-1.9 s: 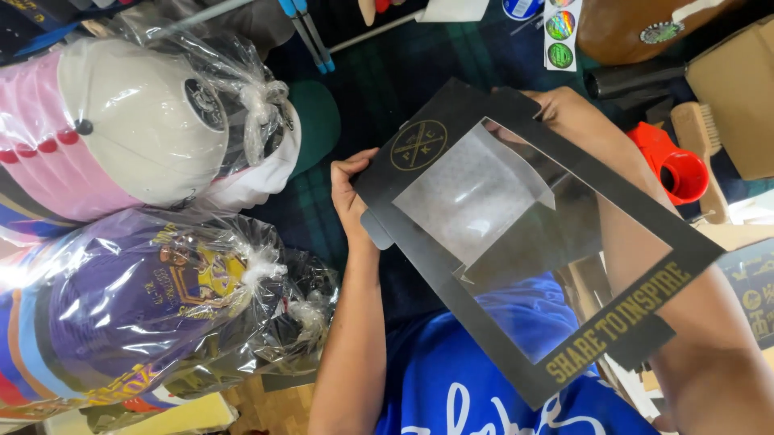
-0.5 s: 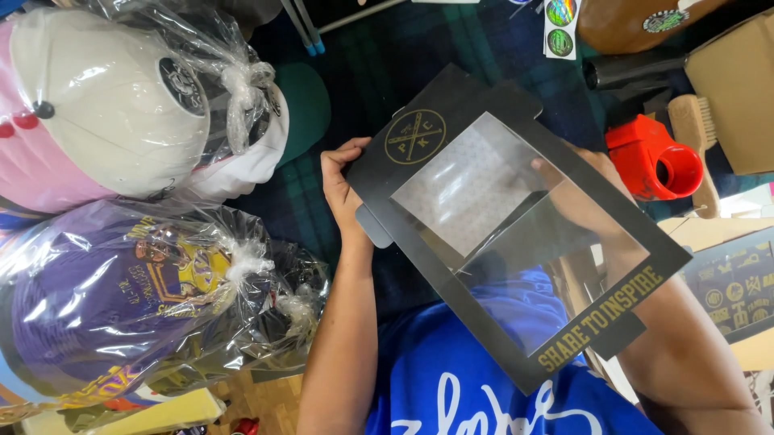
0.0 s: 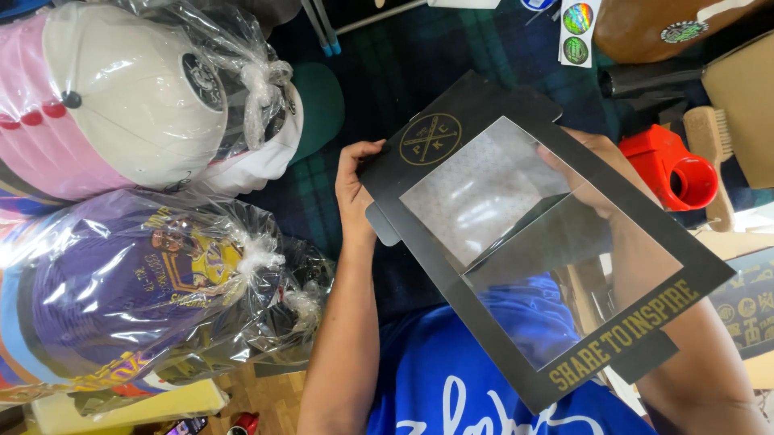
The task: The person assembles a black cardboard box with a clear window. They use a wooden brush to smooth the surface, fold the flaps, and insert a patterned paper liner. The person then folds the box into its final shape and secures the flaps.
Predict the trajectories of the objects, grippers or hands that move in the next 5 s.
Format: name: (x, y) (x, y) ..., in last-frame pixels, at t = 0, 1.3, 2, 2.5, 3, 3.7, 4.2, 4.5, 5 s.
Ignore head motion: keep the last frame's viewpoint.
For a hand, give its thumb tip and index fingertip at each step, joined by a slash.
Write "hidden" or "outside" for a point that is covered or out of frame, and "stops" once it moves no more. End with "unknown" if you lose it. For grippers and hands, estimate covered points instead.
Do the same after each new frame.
black cardboard box with clear window: (514, 224) (508, 213) (547, 270) (552, 269) (547, 274) stops
left hand: (387, 167)/(379, 151) (416, 228)/(388, 199) (459, 275)/(454, 237) (467, 216)/(453, 175) (470, 209)/(463, 178) (465, 208)/(460, 197) (466, 206)/(458, 201) (462, 202)/(452, 199) (465, 209)/(453, 204)
right hand: (540, 144)/(541, 151) (539, 127)/(535, 111) (491, 174)/(480, 170) (475, 180)/(479, 172) (476, 179)/(480, 172) (483, 187)/(481, 182) (493, 183)/(483, 181) (503, 171)/(491, 174) (493, 197)/(508, 169)

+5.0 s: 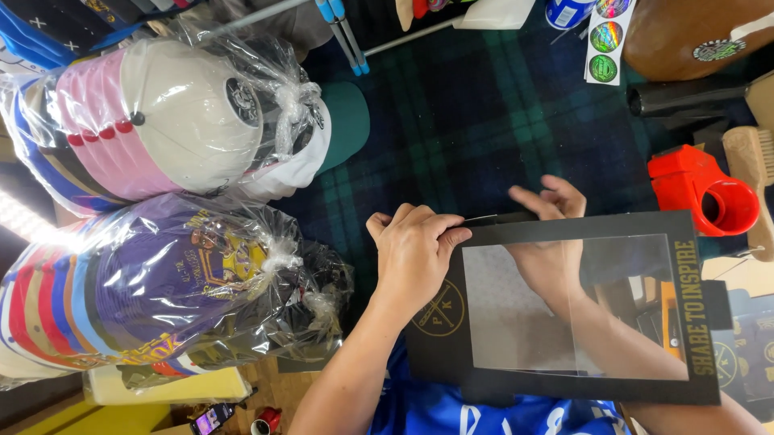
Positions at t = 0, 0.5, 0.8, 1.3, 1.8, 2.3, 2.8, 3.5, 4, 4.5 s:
black cardboard box with clear window: (544, 302) (551, 305) (550, 309) (558, 314) (564, 319) (560, 320) (553, 312) (534, 283) (537, 284) (537, 271)
left hand: (468, 231)/(458, 226) (468, 235)/(461, 230) (462, 233)/(460, 232) (473, 241)/(462, 237) (473, 241)/(464, 245) (470, 242)/(462, 244) (458, 239)/(450, 243) (448, 215)/(444, 211) (453, 222)/(446, 222) (449, 211)/(444, 214)
right hand: (500, 221)/(516, 194) (510, 212)/(517, 232) (490, 215)/(494, 226) (492, 230)/(483, 221) (498, 227)/(494, 223) (495, 235)/(483, 236) (486, 241)/(475, 232) (458, 212)/(453, 213) (469, 234)/(461, 226) (468, 226)/(464, 220)

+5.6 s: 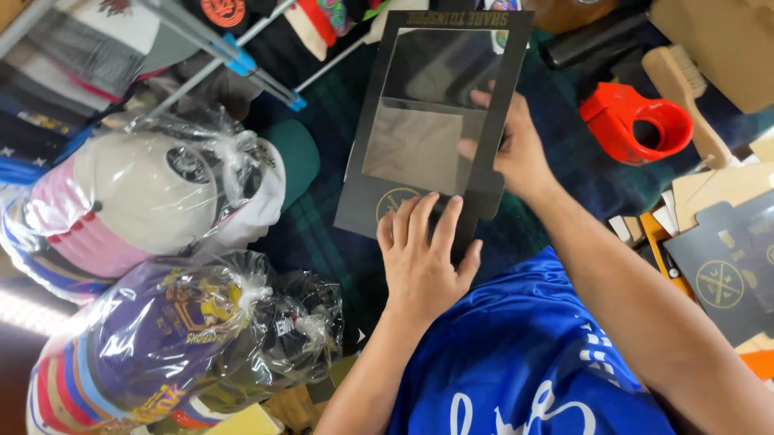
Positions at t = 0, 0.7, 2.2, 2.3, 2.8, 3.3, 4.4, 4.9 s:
left hand: (476, 238)/(455, 196) (497, 209)/(503, 190) (482, 181)/(499, 151) (483, 181)/(498, 148) (471, 186)/(466, 162) (427, 237)/(407, 230) (410, 228)/(402, 227) (409, 225)/(403, 226)
right hand: (460, 150)/(481, 94) (475, 174)/(481, 132) (483, 174)/(489, 97) (484, 171)/(488, 98) (476, 164)/(493, 106) (448, 204)/(468, 172) (438, 207)/(441, 203) (435, 200)/(448, 201)

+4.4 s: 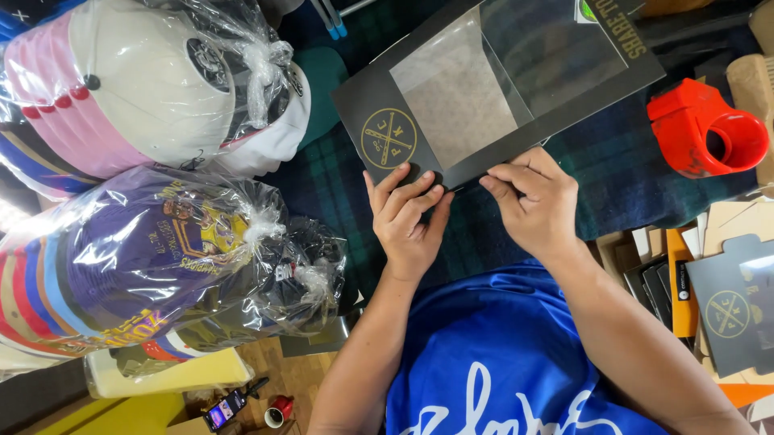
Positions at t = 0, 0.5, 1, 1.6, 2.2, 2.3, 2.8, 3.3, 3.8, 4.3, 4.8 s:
black cardboard box with clear window: (478, 87) (476, 74) (480, 77) (479, 83) (479, 98) (479, 98) (484, 91) (505, 81) (419, 46) (457, 81) (458, 96)
left hand: (449, 190)/(442, 187) (448, 187)/(443, 185) (448, 188)/(445, 188) (432, 187)/(453, 188) (370, 230)/(355, 200) (368, 226)/(357, 194) (405, 179)/(365, 146) (367, 162)/(367, 141) (479, 208)/(377, 153) (404, 180)/(360, 136) (416, 214)/(390, 174)
right hand: (484, 173)/(489, 169) (483, 165)/(494, 169) (477, 163)/(483, 168) (487, 164)/(505, 165) (539, 157)/(582, 141) (541, 143)/(572, 132) (499, 152)/(526, 123) (505, 192)/(561, 148) (554, 50)/outside (517, 166)/(540, 108) (526, 196)/(529, 159)

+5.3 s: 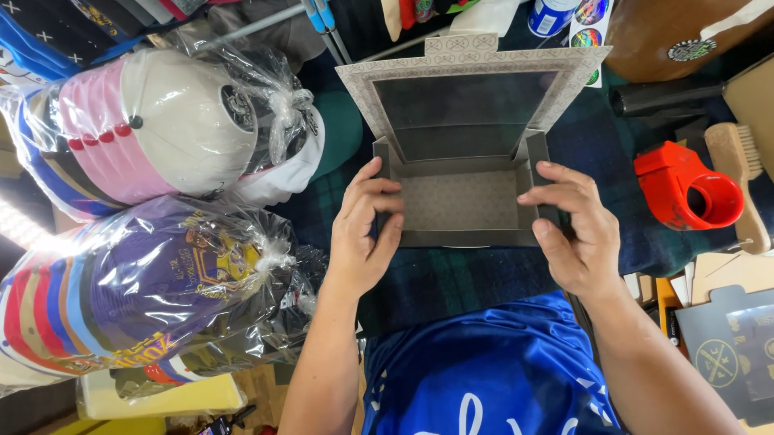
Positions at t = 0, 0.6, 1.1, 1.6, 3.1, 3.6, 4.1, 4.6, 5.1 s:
black cardboard box with clear window: (460, 157) (463, 159) (464, 182) (465, 167) (469, 153) (469, 155) (473, 159) (441, 143) (430, 134)
left hand: (398, 214)/(399, 213) (393, 225)/(411, 214) (403, 219)/(369, 162) (384, 166)/(388, 148) (434, 188)/(399, 114) (449, 166)/(416, 81) (482, 237)/(408, 179) (453, 190)/(366, 141) (428, 157)/(411, 134)
right hand: (541, 220)/(522, 202) (560, 193)/(547, 170) (525, 134)/(527, 127) (501, 80)/(500, 67) (509, 102)/(513, 49) (523, 128)/(503, 75) (518, 127)/(516, 88) (483, 148)/(498, 95) (481, 161)/(484, 113)

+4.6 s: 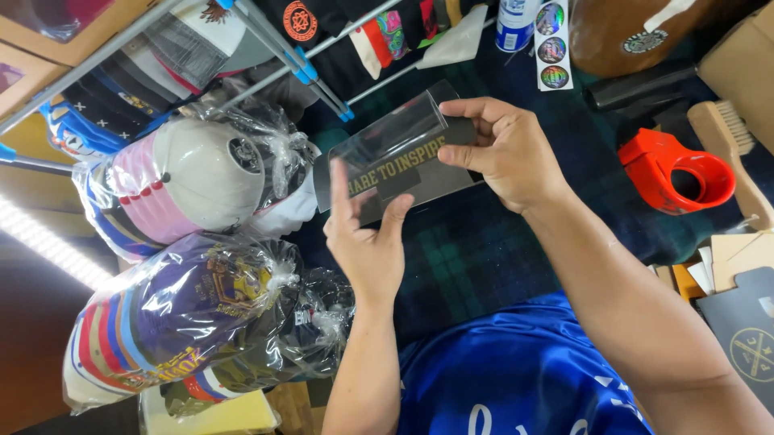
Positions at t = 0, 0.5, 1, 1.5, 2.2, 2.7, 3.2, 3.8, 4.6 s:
left hand: (409, 195)/(332, 163) (394, 171)/(374, 153) (388, 168)/(354, 152) (371, 191)/(338, 166) (373, 185)/(335, 178) (362, 190)/(326, 177) (364, 201)/(336, 192) (363, 201)/(340, 190) (366, 199)/(338, 182)
right hand: (434, 156)/(442, 110) (433, 168)/(431, 126) (434, 171)/(430, 133) (446, 184)/(440, 139) (446, 177)/(446, 153) (438, 179)/(443, 153) (442, 187)/(443, 163) (480, 169)/(475, 82) (431, 169)/(421, 135)

